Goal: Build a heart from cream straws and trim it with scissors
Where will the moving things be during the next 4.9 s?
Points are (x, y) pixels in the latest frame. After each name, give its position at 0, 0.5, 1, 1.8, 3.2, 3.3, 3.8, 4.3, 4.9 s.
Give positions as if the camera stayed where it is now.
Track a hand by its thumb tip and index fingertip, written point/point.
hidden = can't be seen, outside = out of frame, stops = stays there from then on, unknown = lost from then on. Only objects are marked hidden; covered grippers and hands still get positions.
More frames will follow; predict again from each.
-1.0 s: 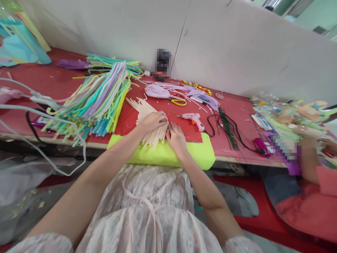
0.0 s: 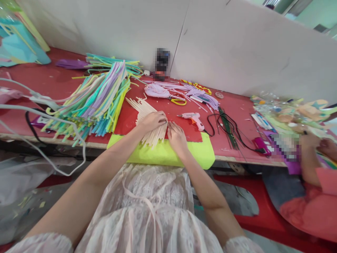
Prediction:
cream straw heart: (153, 126) (153, 126) (152, 126) (153, 126) (152, 127) (153, 127) (152, 123) (155, 123) (168, 99)
left hand: (166, 122)/(167, 123) (166, 122)/(167, 123) (165, 121)/(167, 122) (165, 121)/(167, 122) (165, 122)/(168, 123) (165, 121)/(167, 121) (140, 101)/(144, 99) (153, 105)/(153, 101) (142, 95)/(145, 99)
right hand: (170, 130)/(167, 124) (170, 130)/(167, 124) (170, 133)/(168, 126) (168, 139)/(166, 131) (167, 143)/(163, 135) (168, 142)/(165, 133) (170, 118)/(169, 118) (157, 114)/(159, 113) (178, 102)/(178, 98)

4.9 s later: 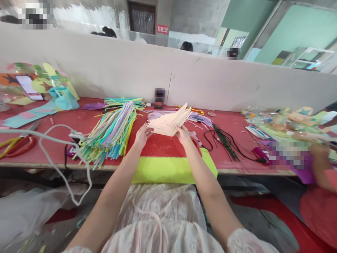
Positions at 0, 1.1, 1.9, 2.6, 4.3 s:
cream straw heart: (166, 124) (160, 135) (161, 136) (162, 135) (171, 134)
pink glue gun: (194, 136) (194, 136) (192, 136) (202, 138) (196, 129)
left hand: (146, 123)/(149, 126) (143, 128)/(141, 126) (142, 131)/(144, 126) (156, 138)/(160, 134) (157, 129)/(156, 134)
right hand: (175, 125)/(175, 122) (186, 129)/(189, 125) (195, 138)/(198, 136) (205, 143)/(206, 141) (162, 110)/(163, 113)

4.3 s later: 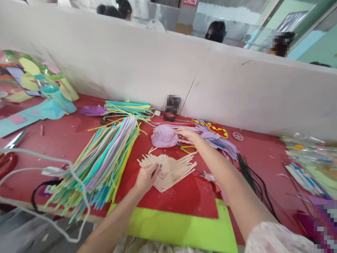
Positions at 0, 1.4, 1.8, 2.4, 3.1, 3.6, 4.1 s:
lilac round fan: (165, 136) (163, 172) (162, 174) (172, 167) (172, 129) stops
left hand: (160, 167)/(158, 174) (152, 173)/(151, 162) (149, 174)/(148, 165) (151, 177)/(149, 163) (151, 174)/(155, 170) (150, 176)/(154, 172) (149, 176)/(153, 172)
right hand: (172, 130)/(173, 132) (173, 185)/(175, 177) (172, 189)/(172, 182) (181, 184)/(184, 179) (186, 132)/(184, 121) (195, 125)/(196, 121) unknown

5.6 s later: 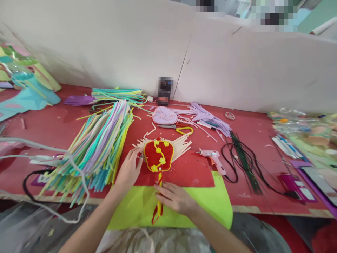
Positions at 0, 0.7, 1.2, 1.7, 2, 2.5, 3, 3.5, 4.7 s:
red fan with yellow flowers: (158, 155) (161, 155) (161, 155) (162, 155) (161, 156) (161, 156) (161, 156) (162, 148) (162, 148)
pink glue gun: (214, 157) (214, 157) (214, 157) (214, 157) (213, 154) (217, 148) stops
teal marker pen: (209, 123) (209, 123) (209, 123) (209, 123) (209, 123) (209, 123) (198, 131) (180, 146) (208, 148)
left hand: (141, 157)/(143, 149) (154, 145)/(154, 138) (158, 135)/(160, 138) (161, 138)/(161, 134) (160, 137)/(162, 138) (159, 137)/(161, 139) (159, 136)/(161, 136) (172, 154)/(170, 153) (147, 163)/(147, 163)
right hand: (162, 198)/(157, 196) (176, 187)/(174, 171) (175, 182)/(175, 165) (203, 163)/(204, 158) (216, 160)/(218, 161) (220, 135)/(220, 135) unknown

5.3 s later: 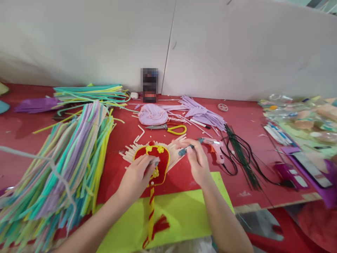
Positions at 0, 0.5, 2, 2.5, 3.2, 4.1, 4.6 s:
cream straw heart: (170, 153) (170, 153) (170, 153) (163, 157) (164, 158) (166, 161) (165, 161)
teal marker pen: (190, 147) (172, 156) (186, 155) (186, 150) (194, 146) (195, 150) (194, 151)
left hand: (153, 164)/(155, 164) (152, 164)/(154, 164) (133, 152)/(135, 153) (124, 149)/(126, 146) (129, 149)/(126, 146) (133, 155)/(131, 148) (130, 158)/(131, 153)
right hand: (187, 150)/(182, 145) (167, 160)/(163, 157) (178, 152)/(186, 156) (181, 148)/(186, 150) (187, 144)/(193, 145) (189, 149)/(195, 147) (190, 154)/(194, 151)

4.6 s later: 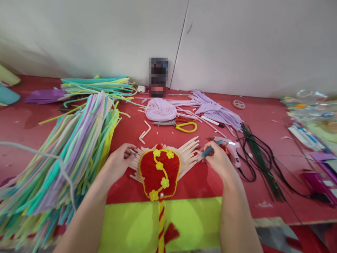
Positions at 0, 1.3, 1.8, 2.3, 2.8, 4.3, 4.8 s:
cream straw heart: (173, 161) (177, 150) (177, 150) (177, 150) (177, 150) (177, 150) (178, 159)
teal marker pen: (207, 151) (189, 168) (189, 165) (189, 165) (189, 163) (198, 169) (198, 170)
left hand: (135, 155)/(136, 149) (142, 161)/(141, 162) (143, 158)/(143, 159) (143, 158)/(144, 155) (143, 156)/(143, 153) (132, 155)/(132, 155) (135, 158)/(134, 158)
right hand: (201, 154)/(205, 151) (180, 163)/(186, 167) (180, 161)/(187, 165) (180, 161)/(186, 164) (181, 159)/(187, 163) (191, 166)/(194, 166) (191, 165)/(195, 168)

